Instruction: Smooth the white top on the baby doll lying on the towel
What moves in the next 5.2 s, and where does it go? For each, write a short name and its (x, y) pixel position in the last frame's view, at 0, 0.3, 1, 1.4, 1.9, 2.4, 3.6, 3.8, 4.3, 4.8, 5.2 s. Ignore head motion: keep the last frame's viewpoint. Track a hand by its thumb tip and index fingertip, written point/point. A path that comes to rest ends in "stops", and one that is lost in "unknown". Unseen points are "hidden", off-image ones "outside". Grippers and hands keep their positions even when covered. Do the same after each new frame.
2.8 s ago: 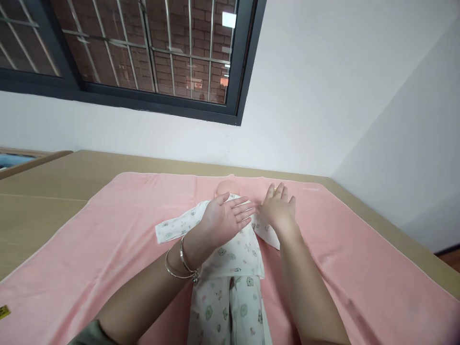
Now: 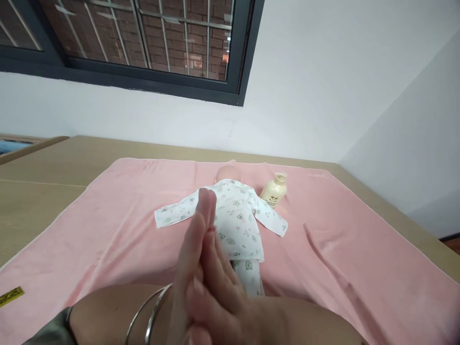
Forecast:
white patterned baby top: (234, 218) (234, 218) (223, 222) (223, 219) (223, 220) (223, 219) (230, 221) stops

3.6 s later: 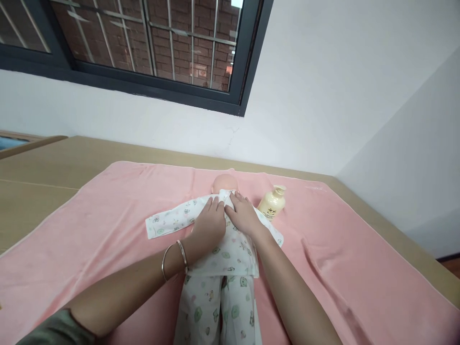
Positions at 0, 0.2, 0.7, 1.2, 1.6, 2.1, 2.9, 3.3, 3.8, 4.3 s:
left hand: (221, 213)/(227, 203) (220, 205)/(223, 198) (222, 211)/(225, 201) (219, 203)/(220, 195) (220, 205)/(220, 196) (218, 202)/(218, 195) (220, 208)/(220, 199) stops

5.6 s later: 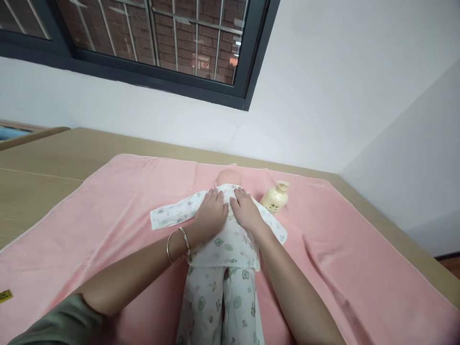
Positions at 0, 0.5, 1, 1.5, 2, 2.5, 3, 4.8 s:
white patterned baby top: (226, 228) (221, 229) (224, 227) (223, 227) (222, 227) (224, 228) (246, 234) (246, 234)
left hand: (226, 205)/(225, 194) (220, 196)/(220, 188) (221, 199)/(219, 190) (221, 200)/(220, 189) (220, 199)/(221, 190) (220, 196)/(223, 190) (247, 174)/(255, 175) unknown
right hand: (232, 197)/(233, 189) (229, 206)/(227, 195) (231, 199)/(238, 193) (231, 198)/(236, 187) (228, 197)/(229, 185) (224, 201)/(226, 190) (262, 195)/(264, 181) (160, 323)/(200, 223)

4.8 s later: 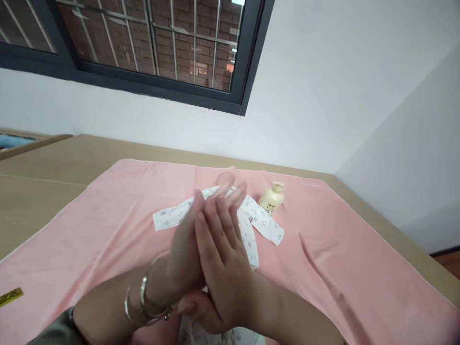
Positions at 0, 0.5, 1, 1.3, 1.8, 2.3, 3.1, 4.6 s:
white patterned baby top: (243, 226) (243, 226) (243, 226) (243, 226) (222, 226) (223, 226) (220, 229) (231, 227)
right hand: (168, 302)/(201, 215) (168, 320)/(169, 244) (224, 247)/(218, 204) (220, 203)/(215, 188) (222, 201)/(227, 190) (222, 201)/(227, 190) (223, 207)/(223, 195) (233, 197)/(238, 189)

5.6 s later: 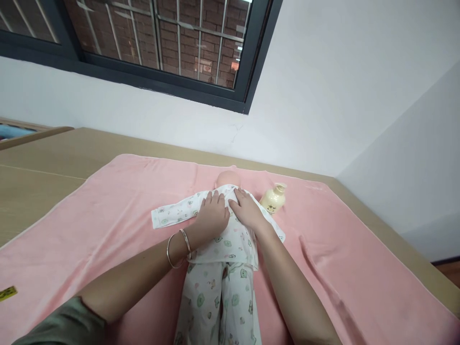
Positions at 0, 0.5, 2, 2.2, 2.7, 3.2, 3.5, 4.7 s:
white patterned baby top: (229, 228) (223, 227) (225, 227) (222, 225) (220, 226) (216, 224) (225, 226) (222, 224)
right hand: (230, 199)/(233, 189) (229, 203)/(230, 192) (229, 199)/(230, 189) (229, 198)/(229, 189) (225, 202)/(226, 193) (222, 207)/(225, 195) (230, 198)/(228, 193) (229, 199)/(228, 188)

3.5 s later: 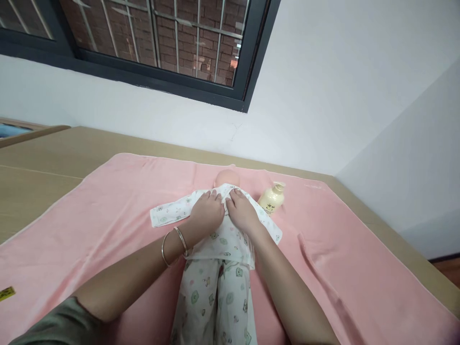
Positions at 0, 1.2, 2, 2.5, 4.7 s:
white patterned baby top: (224, 225) (220, 223) (220, 223) (226, 225) (202, 223)
left hand: (222, 204)/(221, 196) (219, 196)/(221, 190) (219, 197)/(221, 190) (228, 199)/(231, 191) (233, 194)/(237, 176)
right hand: (228, 197)/(227, 191) (227, 198)/(227, 187) (226, 198)/(227, 188) (236, 197)/(233, 183) (224, 190)/(230, 159)

